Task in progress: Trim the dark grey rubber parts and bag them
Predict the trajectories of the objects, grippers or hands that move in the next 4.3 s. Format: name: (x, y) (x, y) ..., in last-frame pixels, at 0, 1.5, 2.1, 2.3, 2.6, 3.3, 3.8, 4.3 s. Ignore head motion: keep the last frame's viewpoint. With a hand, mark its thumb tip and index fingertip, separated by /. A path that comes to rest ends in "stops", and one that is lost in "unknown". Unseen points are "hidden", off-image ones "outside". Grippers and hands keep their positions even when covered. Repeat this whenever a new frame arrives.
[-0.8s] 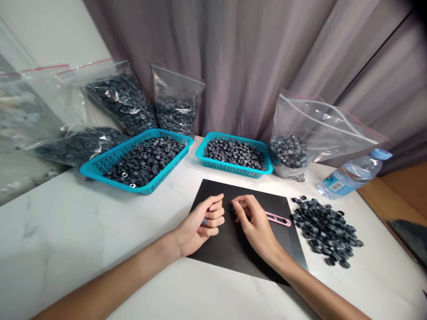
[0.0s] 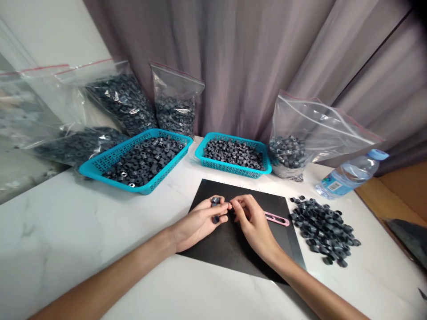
small dark grey rubber part: hidden hidden hidden hidden (227, 216) (241, 212) (235, 208) (226, 212)
left hand: (229, 205)/(225, 203) (216, 192)/(239, 199) (214, 188)/(239, 198) (214, 188)/(237, 195) (216, 193)/(236, 195) (218, 209)/(237, 199) (219, 200)/(236, 197) (219, 192)/(239, 194)
right hand: (236, 201)/(231, 207) (238, 216)/(228, 208) (231, 219)/(232, 201) (228, 220)/(233, 199) (229, 217)/(233, 206) (246, 207)/(243, 209) (244, 207)/(236, 202) (234, 217)/(233, 210)

